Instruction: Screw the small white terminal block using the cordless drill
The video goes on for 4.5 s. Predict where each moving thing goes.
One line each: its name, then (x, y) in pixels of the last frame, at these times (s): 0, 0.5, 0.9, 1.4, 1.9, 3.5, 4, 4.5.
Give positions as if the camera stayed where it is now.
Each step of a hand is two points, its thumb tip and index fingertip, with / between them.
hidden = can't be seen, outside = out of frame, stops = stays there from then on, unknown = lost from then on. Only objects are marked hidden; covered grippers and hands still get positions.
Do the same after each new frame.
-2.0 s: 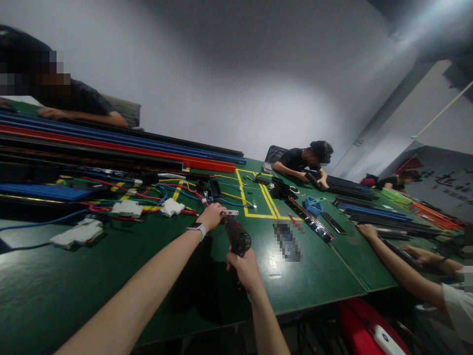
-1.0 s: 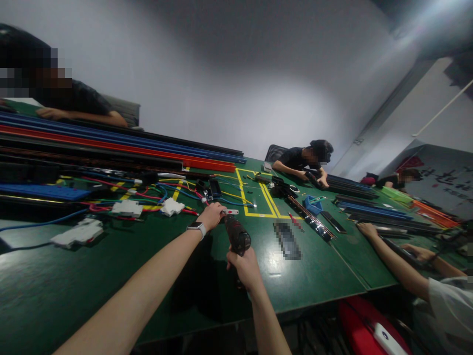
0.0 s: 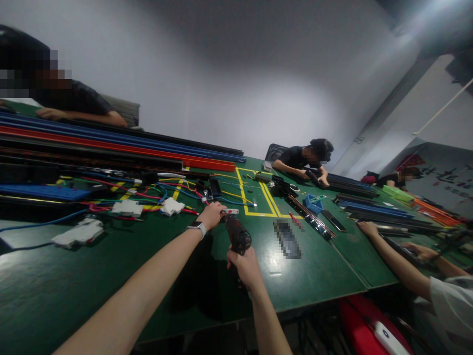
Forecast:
black cordless drill: (239, 237) (239, 236) (239, 236) (238, 236) (239, 237) (320, 258) (320, 258) hidden
small white terminal block: (231, 211) (231, 211) (231, 211) (231, 211) (231, 211) (230, 211) (228, 205) (225, 202)
right hand: (231, 254)/(228, 253) (231, 254)/(228, 252) (232, 254)/(229, 254) (232, 254)/(228, 253) (231, 254)/(228, 251) (329, 272)/(323, 254) (328, 258)/(323, 250) unknown

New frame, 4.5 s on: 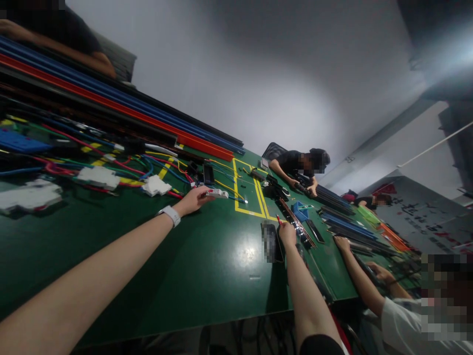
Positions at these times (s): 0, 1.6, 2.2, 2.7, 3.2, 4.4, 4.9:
short red wire: hidden (233, 196) (233, 202) (230, 208) stops

